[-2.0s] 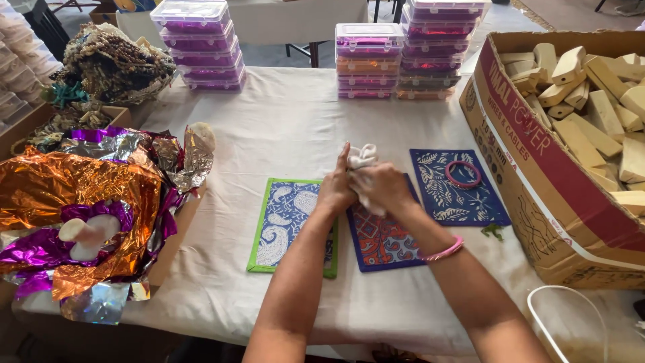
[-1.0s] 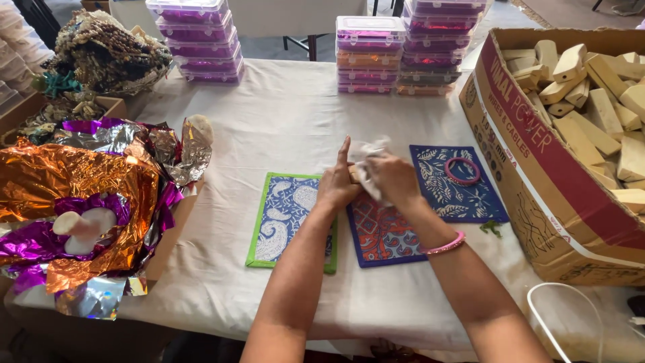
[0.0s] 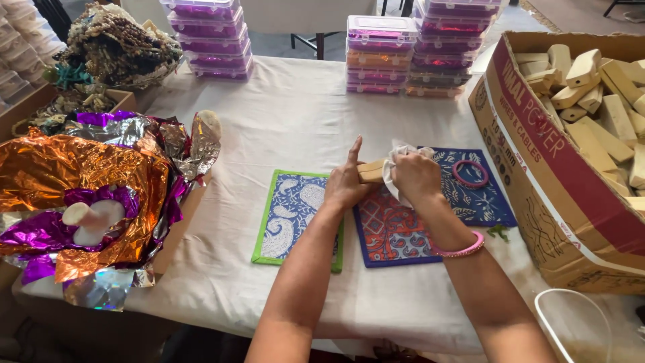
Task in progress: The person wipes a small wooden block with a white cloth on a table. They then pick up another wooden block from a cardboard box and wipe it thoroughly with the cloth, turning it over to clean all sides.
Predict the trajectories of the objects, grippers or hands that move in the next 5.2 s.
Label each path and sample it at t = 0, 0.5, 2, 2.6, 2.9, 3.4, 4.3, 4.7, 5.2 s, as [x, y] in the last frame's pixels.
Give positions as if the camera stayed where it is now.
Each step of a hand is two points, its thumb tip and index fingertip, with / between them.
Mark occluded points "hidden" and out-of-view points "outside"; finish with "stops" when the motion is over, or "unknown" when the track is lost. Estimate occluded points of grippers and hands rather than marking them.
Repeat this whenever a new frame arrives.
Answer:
white cloth: [397, 166] [385, 165] [371, 160] [407, 135] [389, 131] [371, 169] [376, 158] [389, 157] [417, 150]
pair of small wooden blocks: [372, 171] [360, 163] hidden [370, 146] [368, 182] [349, 143] [359, 169] [364, 180] [382, 172]
left hand: [375, 186]/[356, 135] [373, 177]/[353, 140] [367, 189]/[351, 135] [375, 158]/[367, 144] [367, 154]/[383, 151] [352, 152]/[355, 141] [376, 200]/[359, 171] [383, 201]/[358, 173] [392, 193]/[366, 163]
right hand: [396, 166]/[398, 162] [382, 161]/[382, 153] [365, 176]/[363, 170] [407, 154]/[401, 140] [380, 159]/[384, 135] [365, 171]/[370, 145] [369, 174]/[368, 159] [378, 163]/[384, 152] [417, 156]/[415, 145]

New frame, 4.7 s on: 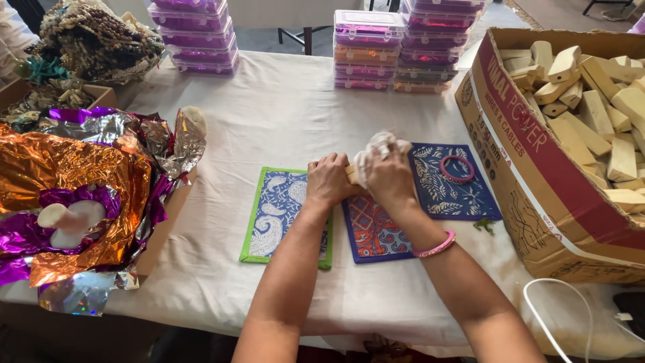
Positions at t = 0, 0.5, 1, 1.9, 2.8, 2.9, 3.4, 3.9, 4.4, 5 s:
white cloth: [378, 151] [405, 145] [345, 134] [389, 144] [366, 125] [386, 138] [374, 158] [349, 146] [373, 142] [369, 161]
pair of small wooden blocks: [353, 174] [371, 166] [372, 133] [366, 170] [359, 183] [372, 172] [352, 157] [331, 141] [364, 138] [360, 174]
left hand: [372, 196]/[347, 168] [381, 188]/[355, 157] [341, 155]/[356, 150] [377, 180]/[366, 146] [350, 155]/[357, 143] [366, 154]/[379, 151] [373, 175]/[365, 157] [324, 131]/[328, 125] [365, 145]/[367, 135] [367, 187]/[358, 164]
right hand: [367, 158]/[373, 147] [406, 150]/[403, 140] [337, 175]/[335, 151] [389, 144]/[394, 128] [348, 165]/[353, 133] [377, 142]/[383, 127] [372, 153]/[371, 147] [342, 172]/[339, 141] [381, 144]/[378, 144] [376, 174]/[365, 161]

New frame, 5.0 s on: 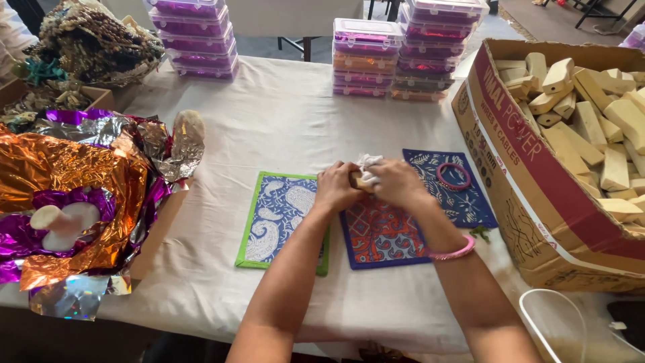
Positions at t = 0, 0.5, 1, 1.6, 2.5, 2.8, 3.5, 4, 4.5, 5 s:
white cloth: [369, 167] [382, 164] [375, 182] [392, 164] [352, 156] [345, 160] [349, 166] [333, 203] [382, 186] [362, 182]
pair of small wooden blocks: [360, 180] [363, 181] [356, 179] [367, 173] hidden hidden hidden [315, 154] [361, 161] [366, 167]
left hand: [367, 194]/[359, 171] [367, 197]/[358, 166] [369, 193]/[360, 173] [373, 189]/[363, 171] [351, 155]/[360, 145] [333, 151]/[347, 152] [334, 153]/[342, 136] [301, 146]/[303, 130] [357, 164]/[347, 141] [354, 183]/[355, 168]
right hand: [375, 181]/[366, 168] [376, 162]/[389, 156] [365, 183]/[378, 172] [386, 157]/[391, 149] [351, 172]/[344, 154] [336, 175]/[341, 149] [346, 177]/[354, 153] [334, 206]/[340, 197] [387, 165]/[382, 154] [355, 173]/[353, 154]

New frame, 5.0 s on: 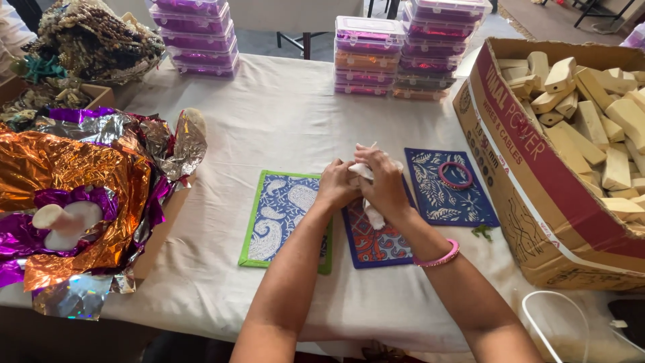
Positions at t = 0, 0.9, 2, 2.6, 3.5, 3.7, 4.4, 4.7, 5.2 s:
white cloth: [366, 182] [415, 160] [365, 177] [381, 168] [368, 159] [374, 163] [380, 162] [405, 158] [343, 166]
pair of small wooden blocks: [369, 166] [377, 175] [356, 180] [364, 178] [363, 178] [363, 177] [366, 178] [372, 186] [369, 148]
left hand: [357, 183]/[357, 167] [378, 187]/[365, 166] [360, 196]/[348, 140] [360, 195]/[349, 138] [352, 189]/[350, 137] [360, 196]/[351, 139] [359, 196]/[353, 141] [372, 204]/[367, 164] [351, 155]/[366, 148]
right hand: [359, 173]/[357, 153] [419, 147]/[428, 136] [369, 162]/[373, 159] [381, 158]/[383, 152] [352, 170]/[353, 159] [372, 158]/[375, 151] [381, 158]/[385, 150] [411, 149]/[416, 145] [341, 194]/[339, 163]

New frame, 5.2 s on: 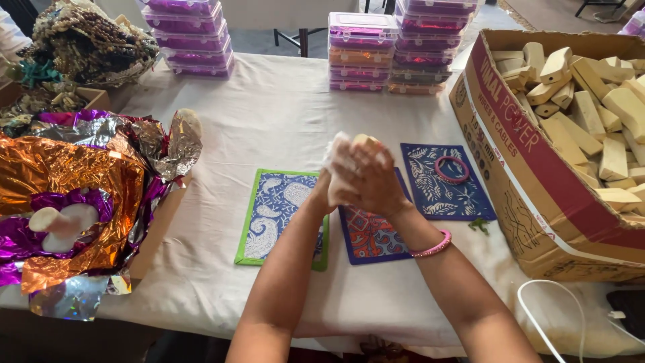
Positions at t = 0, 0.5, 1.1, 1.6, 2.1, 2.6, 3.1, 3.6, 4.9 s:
white cloth: [338, 163] [336, 170] [365, 161] [330, 174] [363, 154] [363, 158] [339, 168] [390, 136] [390, 143]
pair of small wooden blocks: [365, 145] [357, 143] [358, 179] [354, 138] [349, 137] [344, 136] [339, 135] [361, 181] [362, 169]
left hand: [346, 153]/[362, 145] [339, 151]/[360, 149] [363, 197]/[358, 164] [321, 160]/[346, 146] [366, 173]/[351, 139] [356, 185]/[362, 134] [333, 142]/[324, 130] [363, 157]/[369, 145] [361, 155]/[368, 143]
right hand: [336, 192]/[333, 161] [337, 191]/[337, 167] [366, 157]/[366, 151] [333, 186]/[328, 159] [367, 158]/[369, 154] [359, 164]/[365, 156] [339, 184]/[344, 173] [389, 148]/[393, 135] [392, 143]/[392, 131]

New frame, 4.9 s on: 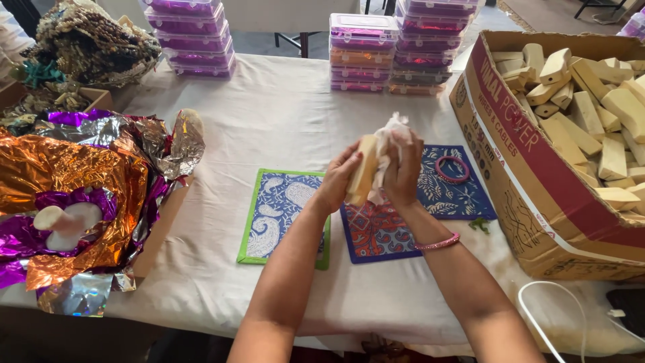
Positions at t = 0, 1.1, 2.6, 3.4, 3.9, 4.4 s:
white cloth: [391, 143] [449, 169] [364, 180] [369, 173] [361, 176] [346, 185]
pair of small wooden blocks: [363, 169] [358, 182] hidden [359, 193] [355, 195] hidden
left hand: [362, 155]/[369, 144] [347, 183]/[347, 162] [360, 205]/[335, 155] [355, 210]/[343, 157] [359, 211]/[345, 157] [336, 174]/[342, 164]
right hand: [393, 143]/[394, 132] [398, 164]/[414, 144] [348, 188]/[354, 180] [376, 176]/[376, 173] [360, 181]/[370, 174] [331, 217]/[333, 195]

